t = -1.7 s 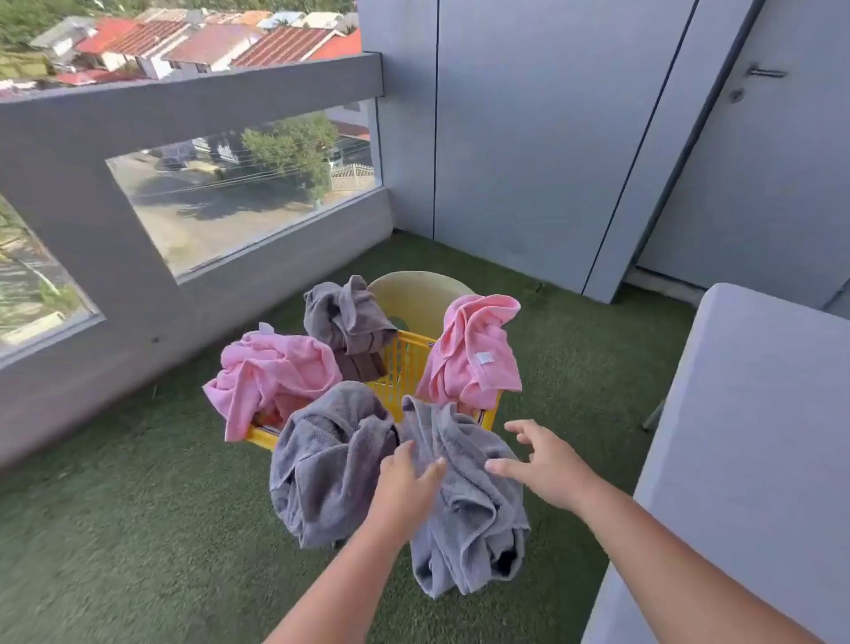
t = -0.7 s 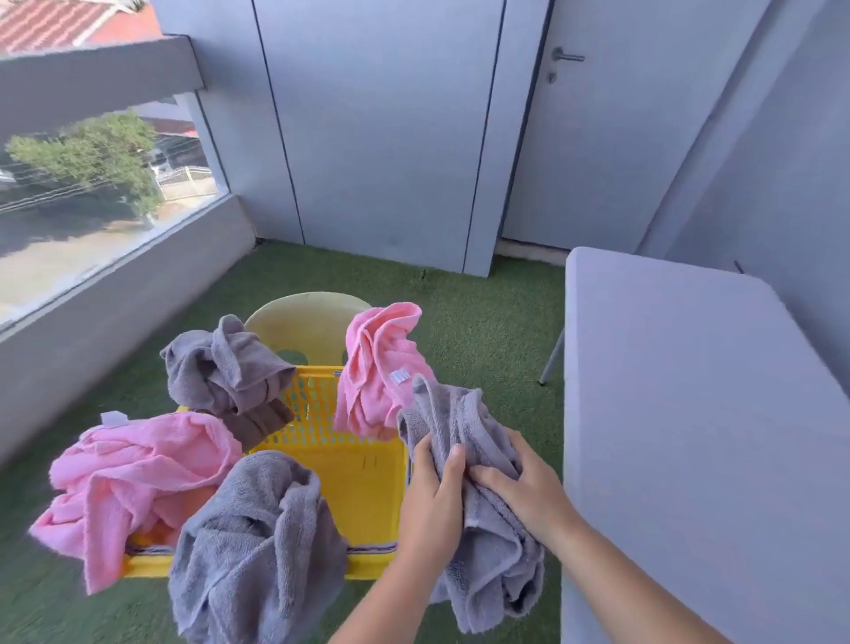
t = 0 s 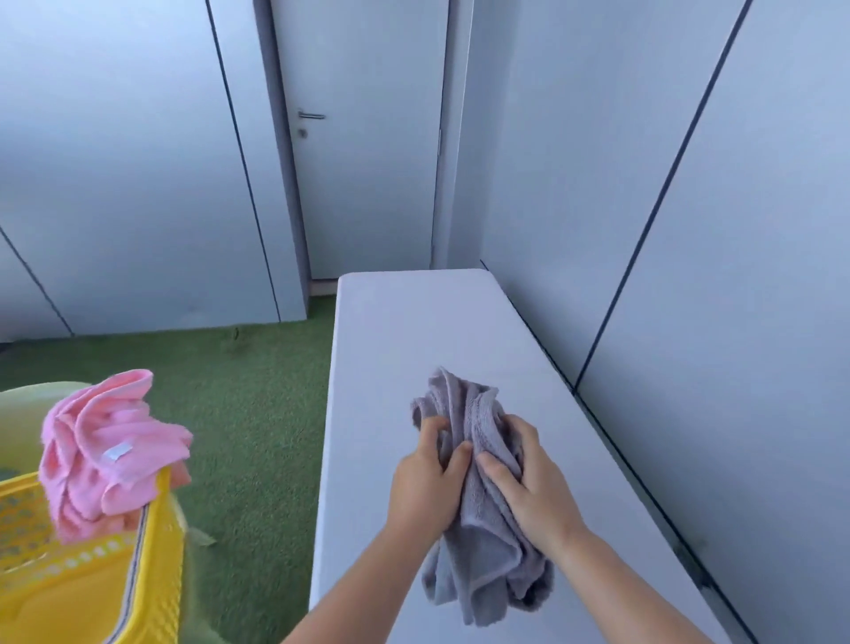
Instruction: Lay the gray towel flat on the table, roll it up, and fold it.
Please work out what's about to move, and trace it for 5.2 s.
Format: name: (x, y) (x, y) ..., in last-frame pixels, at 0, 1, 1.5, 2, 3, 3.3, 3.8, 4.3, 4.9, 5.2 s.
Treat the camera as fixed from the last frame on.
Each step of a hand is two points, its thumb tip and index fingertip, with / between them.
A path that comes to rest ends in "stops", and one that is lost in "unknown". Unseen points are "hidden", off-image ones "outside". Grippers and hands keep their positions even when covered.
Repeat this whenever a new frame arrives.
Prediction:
gray towel: (475, 502) (518, 501) (499, 532) (441, 217) (419, 349) (435, 373) (448, 415) (446, 431) (440, 431) (436, 430)
left hand: (466, 444)/(456, 435) (421, 442)/(415, 427) (524, 549)/(508, 557) (403, 205)/(401, 193) (269, 452)/(278, 445) (313, 522)/(304, 514) outside outside outside outside/(491, 598)
right hand: (482, 457)/(498, 417) (653, 417)/(656, 421) unknown

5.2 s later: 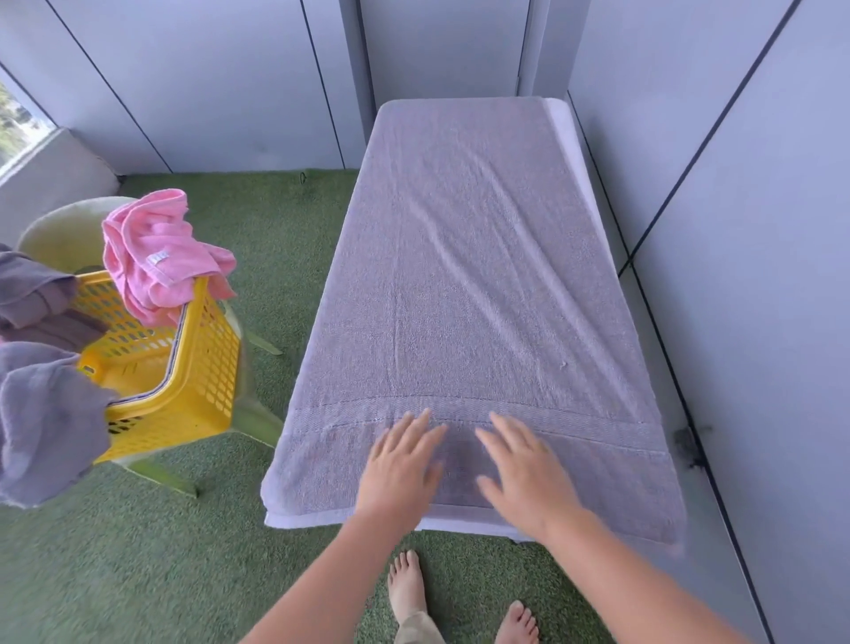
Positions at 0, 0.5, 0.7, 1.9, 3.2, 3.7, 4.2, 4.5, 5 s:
left hand: (439, 456)/(440, 419) (328, 485)/(330, 450) (402, 404)/(404, 373) (416, 322)/(409, 298) (466, 256)/(463, 232) (361, 248)/(347, 235) (393, 256)/(384, 237) (421, 259)/(411, 240) (362, 334)/(351, 315)
right hand: (481, 472)/(481, 426) (601, 496)/(614, 481) (514, 413)/(526, 373) (583, 321)/(598, 294) (483, 266)/(488, 240) (593, 246)/(616, 228) (579, 243)/(599, 225) (507, 251)/(520, 229) (589, 327)/(605, 308)

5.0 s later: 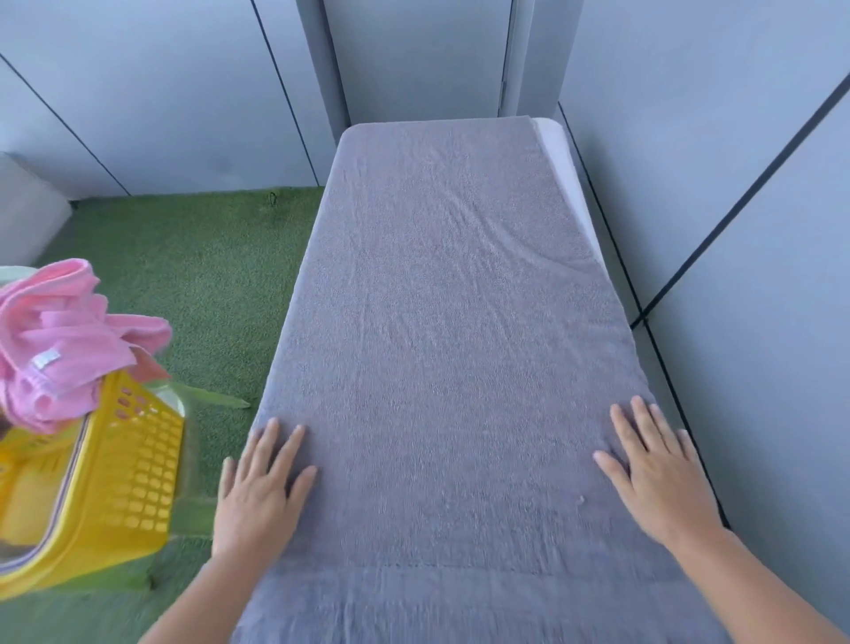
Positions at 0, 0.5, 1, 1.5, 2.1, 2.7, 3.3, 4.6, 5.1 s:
gray towel: (458, 339) (458, 339) (458, 339) (458, 339) (438, 434) (445, 410) (461, 386) (444, 378) (441, 381)
left hand: (307, 468)/(296, 432) (392, 599)/(385, 540) outside/(387, 591) outside outside outside outside (185, 609)/(204, 602) outside/(230, 614)
right hand: (607, 450)/(625, 413) (514, 593)/(524, 525) outside/(450, 576) outside outside outside outside (748, 639)/(732, 643) outside/(687, 633)

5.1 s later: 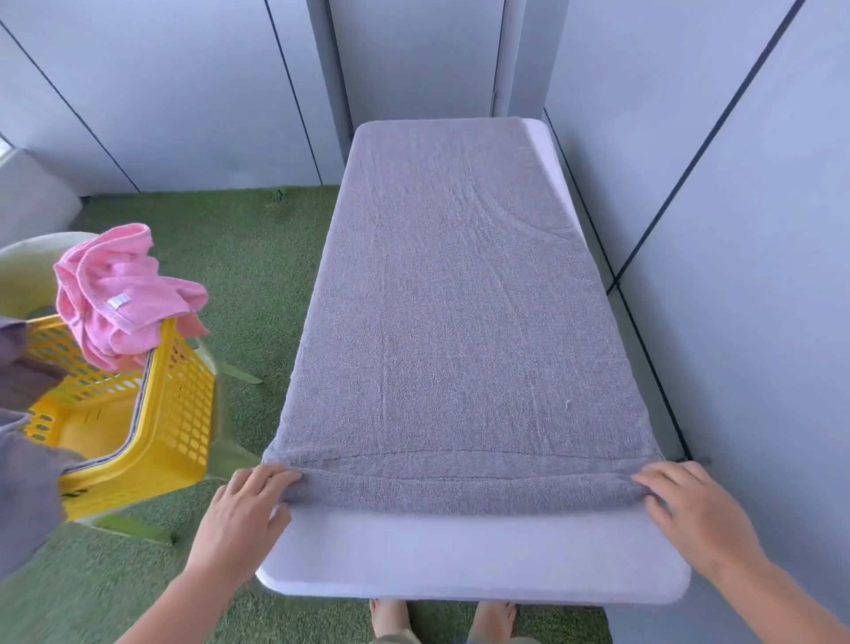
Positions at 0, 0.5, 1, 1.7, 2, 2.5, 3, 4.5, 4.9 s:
gray towel: (456, 303) (459, 294) (462, 291) (457, 283) (449, 281) (455, 282) (459, 275) (457, 279) (458, 284)
left hand: (281, 507)/(291, 483) (274, 473)/(278, 464) (281, 476)/(289, 451) (273, 439)/(285, 427) (282, 447)/(290, 434) (279, 426)/(287, 419) (295, 430)/(298, 419) (299, 434)/(311, 419) (298, 426)/(305, 428)
right hand: (655, 498)/(642, 483) (648, 463)/(634, 463) (656, 483)/(643, 463) (647, 454)/(628, 431) (636, 434)/(624, 435) (635, 414)/(623, 415) (632, 433)/(628, 433) (625, 436)/(600, 413) (615, 414)/(601, 416)

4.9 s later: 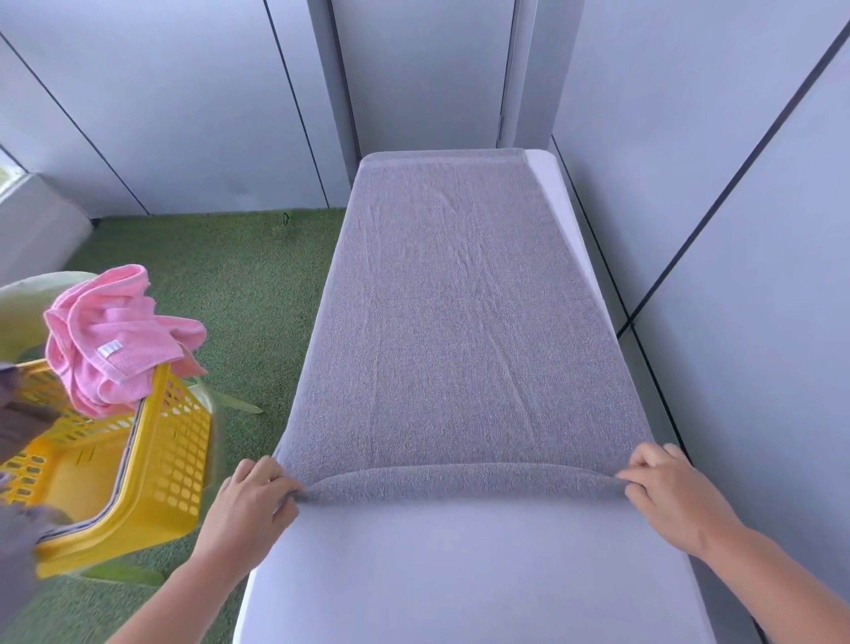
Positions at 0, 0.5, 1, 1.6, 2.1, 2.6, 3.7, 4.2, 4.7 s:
gray towel: (462, 335) (460, 330) (459, 329) (458, 341) (459, 336) (457, 336) (457, 340) (455, 348) (455, 355)
left hand: (288, 498)/(296, 496) (300, 506)/(308, 486) (297, 477)/(302, 469) (295, 510)/(302, 503) (302, 503)/(311, 482) (296, 477)/(307, 469) (307, 488)/(314, 469) (303, 478)/(311, 471) (296, 495)/(296, 493)
right hand: (634, 486)/(618, 486) (626, 487)/(612, 476) (628, 465)/(611, 458) (627, 485)/(627, 493) (627, 498)/(611, 472) (625, 465)/(605, 457) (620, 479)/(603, 458) (628, 480)/(600, 460) (615, 470)/(607, 473)

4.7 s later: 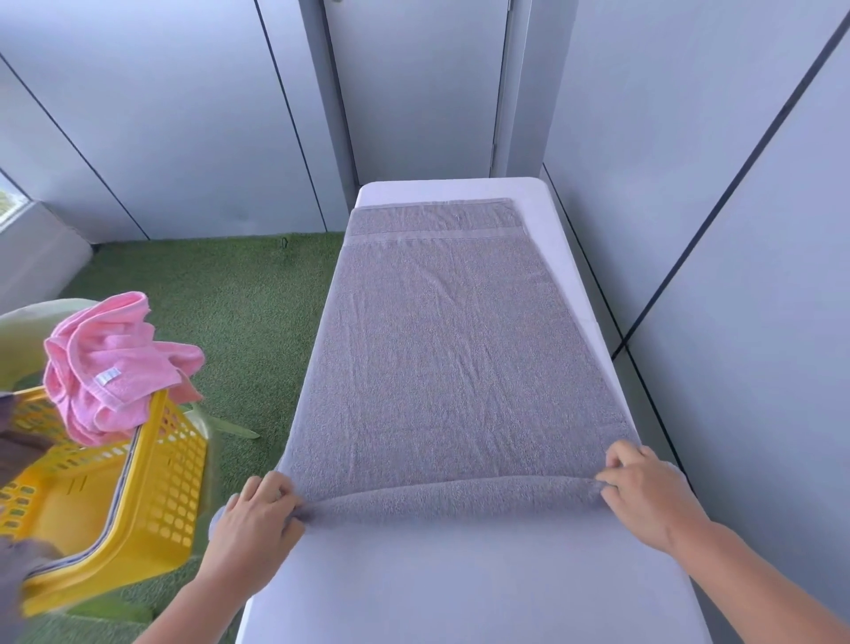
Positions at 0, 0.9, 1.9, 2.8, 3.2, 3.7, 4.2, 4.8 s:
gray towel: (452, 380) (448, 375) (449, 379) (449, 389) (446, 397) (447, 389) (445, 396) (445, 408)
left hand: (292, 524)/(293, 522) (289, 502)/(300, 490) (292, 495)/(300, 487) (291, 535)/(302, 505) (290, 513)/(288, 523) (298, 527)/(306, 497) (288, 501)/(299, 491) (296, 516)/(305, 509)
right hand: (614, 494)/(606, 498) (617, 473)/(598, 467) (614, 491)/(594, 473) (614, 505)/(599, 485) (606, 472)/(603, 485) (602, 499)/(588, 476) (604, 474)/(583, 459) (592, 473)/(583, 468)

